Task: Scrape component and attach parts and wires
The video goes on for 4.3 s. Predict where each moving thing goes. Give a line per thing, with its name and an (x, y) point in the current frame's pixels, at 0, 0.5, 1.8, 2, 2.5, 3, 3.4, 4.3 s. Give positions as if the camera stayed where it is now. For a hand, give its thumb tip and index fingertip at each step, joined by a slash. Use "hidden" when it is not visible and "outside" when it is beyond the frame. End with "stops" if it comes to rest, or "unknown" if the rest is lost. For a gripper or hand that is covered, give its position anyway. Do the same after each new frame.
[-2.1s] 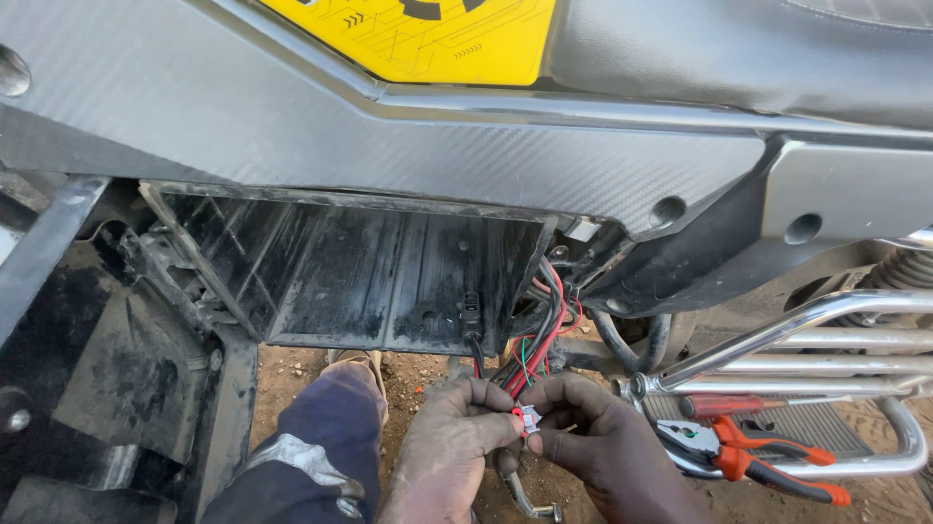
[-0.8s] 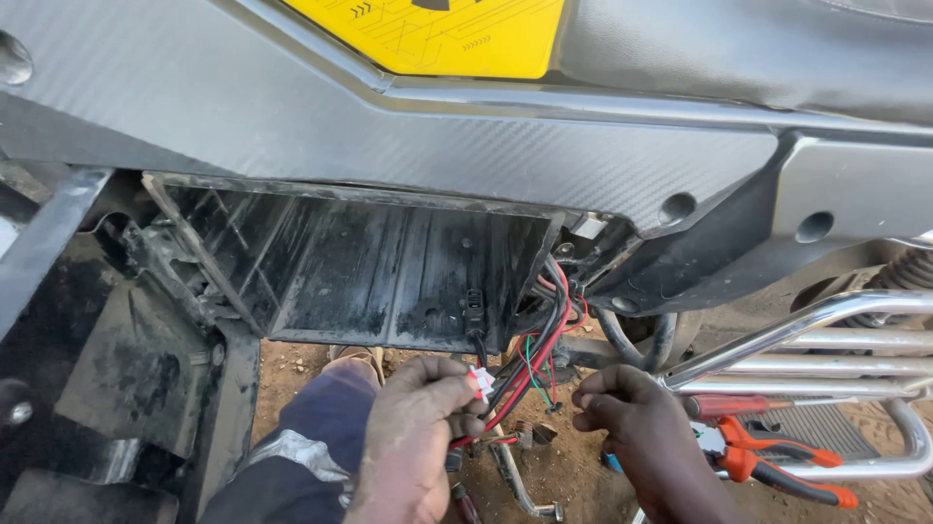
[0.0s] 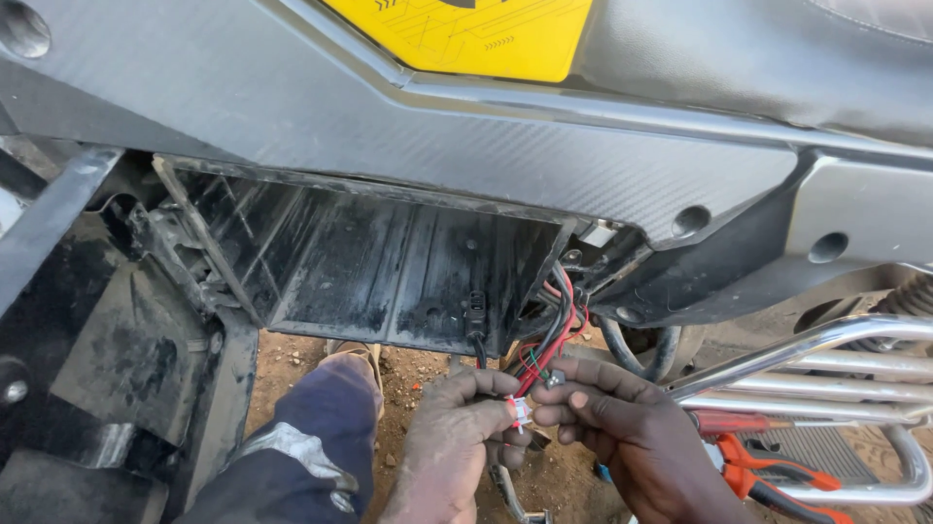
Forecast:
small red and grey connector insert: (518, 412) (522, 411) (536, 413) (536, 412) (535, 412) (537, 409) (536, 406) (542, 410)
small terminal with thin green and red wires: (551, 378) (551, 378) (548, 407) (548, 407) (548, 406) (547, 405) (554, 399) (554, 398)
left hand: (517, 404)/(518, 391) (521, 401)/(513, 394) (536, 409)/(527, 401) (533, 408)/(525, 398) (532, 406)/(525, 401) (536, 412)/(535, 394) (533, 402)/(531, 391) (533, 404)/(536, 395)
right hand: (574, 397)/(553, 369) (571, 395)/(556, 372) (548, 418)/(560, 388) (548, 420)/(556, 388) (554, 409)/(558, 378) (554, 410)/(568, 371) (566, 401)/(570, 406) (560, 397)/(575, 407)

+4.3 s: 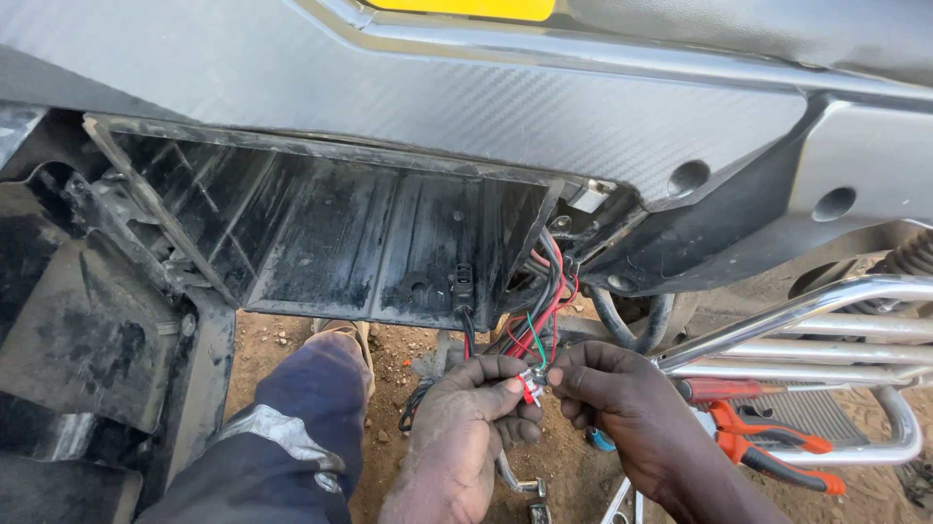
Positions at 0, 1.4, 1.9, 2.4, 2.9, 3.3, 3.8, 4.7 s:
right hand: (547, 374)/(563, 384) (547, 379)/(550, 384) stops

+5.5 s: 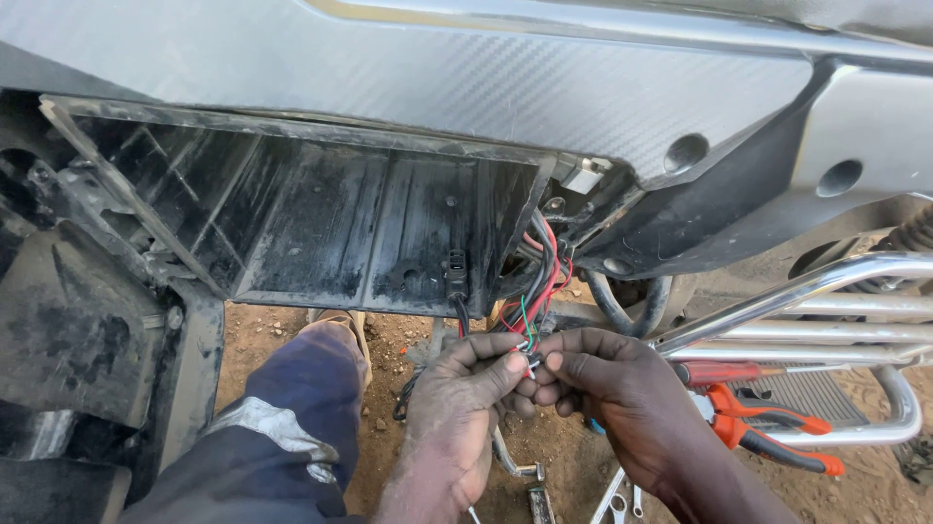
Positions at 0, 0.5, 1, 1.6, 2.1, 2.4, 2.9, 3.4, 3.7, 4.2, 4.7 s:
left hand: (523, 359)/(519, 343) (525, 362)/(516, 341) (530, 363)/(525, 340) (526, 360)/(527, 345) (525, 360)/(528, 347) (528, 362)/(531, 347) (529, 361)/(531, 344) (526, 366)/(529, 351) (524, 362)/(531, 341) (529, 364)/(533, 347) (544, 369)/(536, 355)
right hand: (546, 358)/(535, 354) (536, 364)/(536, 353) (540, 357)/(539, 357) (549, 365)/(548, 358) (564, 373)/(560, 355) (560, 370)/(559, 355) (552, 362)/(551, 356) (542, 372)/(547, 372) (540, 364)/(548, 363) (552, 368)/(555, 367) (551, 374)/(562, 370)

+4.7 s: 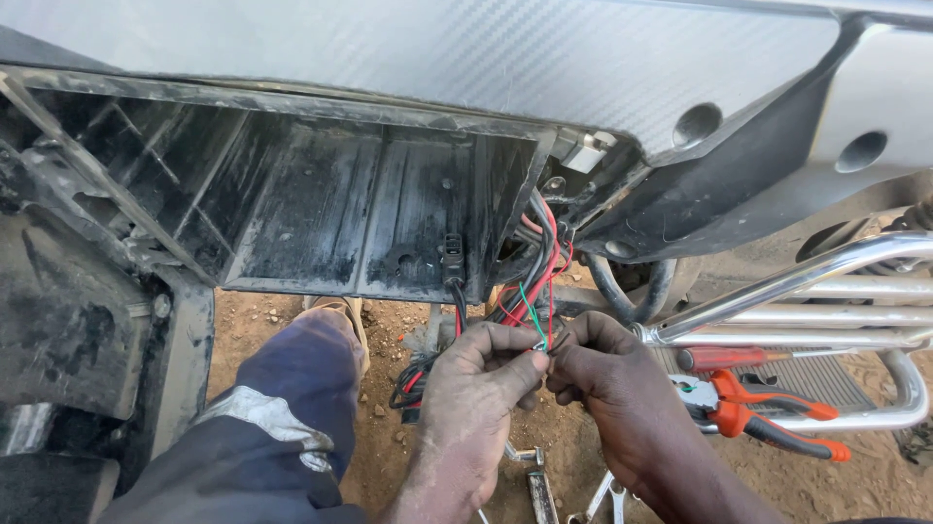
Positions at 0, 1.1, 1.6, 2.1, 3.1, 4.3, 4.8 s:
small terminal with thin green and red wires: (544, 345) (545, 344) (540, 344) (536, 346) (545, 328) stops
left hand: (545, 358)/(537, 344) (539, 353)/(537, 338) (541, 361)/(537, 340) (528, 369)/(531, 340) (537, 344)/(535, 310) (543, 342)/(541, 322) (538, 347)/(534, 328)
right hand: (552, 363)/(564, 359) (553, 357)/(560, 351) (551, 353)/(560, 350) (549, 363)/(556, 357) (547, 338)/(555, 328) (568, 333)/(570, 334) (552, 339)/(571, 340)

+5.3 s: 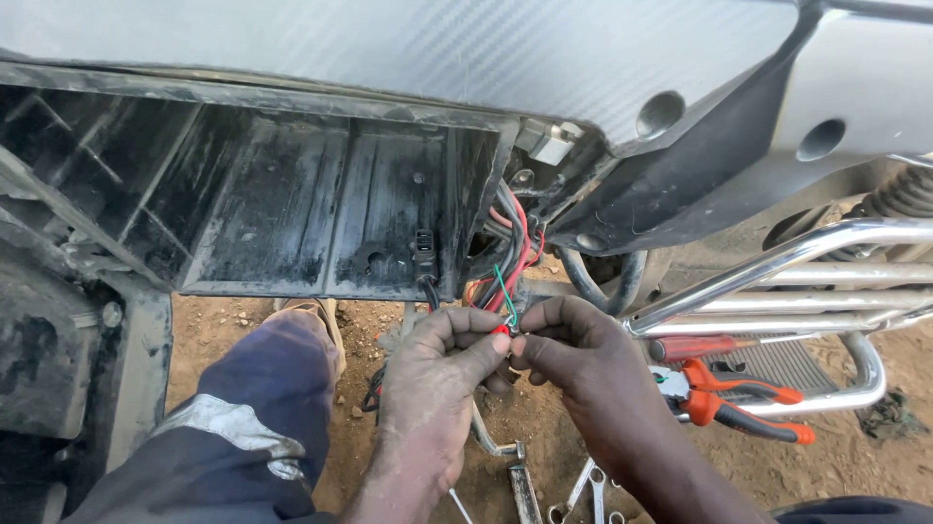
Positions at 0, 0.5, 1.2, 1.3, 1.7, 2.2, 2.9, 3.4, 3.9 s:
small red and grey connector insert: (503, 332) (516, 336) (526, 339) (525, 340) (525, 344) (525, 346) (520, 346) (510, 338) (511, 329)
left hand: (506, 341)/(500, 326) (511, 342)/(499, 299) (509, 345)/(505, 337) (510, 346)/(506, 338) (511, 349)/(513, 338) (510, 346)/(514, 331) (503, 349)/(513, 329) (509, 348)/(508, 320) (506, 326)/(503, 308)
right hand: (509, 343)/(517, 335) (531, 343)/(513, 293) (543, 348)/(508, 323) (541, 341)/(508, 323) (540, 345)/(509, 329) (540, 344)/(503, 329) (528, 345)/(503, 327) (518, 340)/(518, 306) (535, 331)/(515, 339)

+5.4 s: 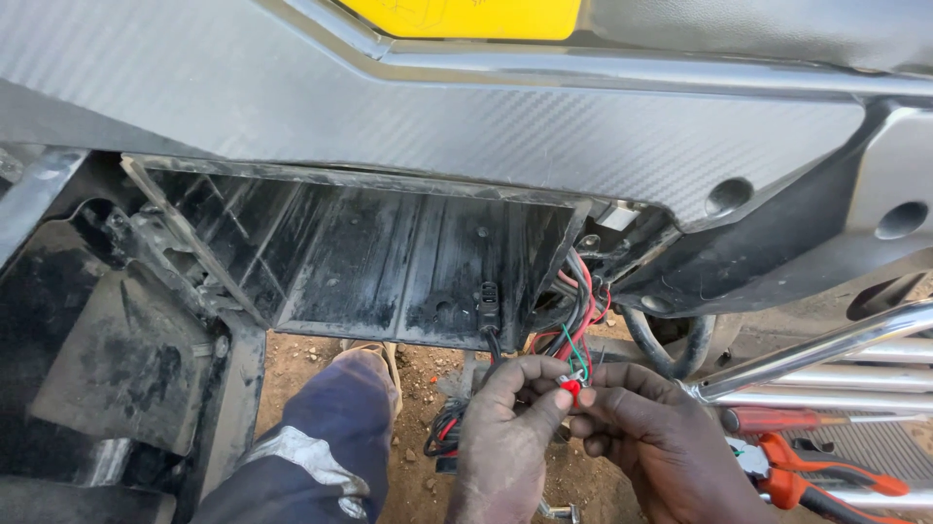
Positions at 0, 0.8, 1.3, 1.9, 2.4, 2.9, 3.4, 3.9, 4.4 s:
small red and grey connector insert: (571, 387) (571, 395) (561, 397) stops
small terminal with thin green and red wires: (579, 377) (579, 387) (566, 385) (552, 392) (554, 385) hidden hidden hidden hidden
black oval connector housing: hidden hidden (500, 430) (516, 396) (509, 396) (531, 403) stops
left hand: (567, 398)/(565, 374) (421, 322)/(448, 297) (522, 442)/(507, 391) (521, 441)/(515, 359) (516, 438)/(509, 360) (545, 437)/(528, 369) (565, 447)/(543, 369) (566, 443)/(539, 369) (558, 441)/(545, 368)
right hand: (587, 395)/(587, 381) (576, 411)/(593, 390) (580, 403)/(585, 388) (579, 415)/(553, 398) (577, 398)/(564, 396) (581, 391)/(574, 404) (580, 399)/(576, 395) (579, 389)/(576, 387) (573, 392)/(555, 410)

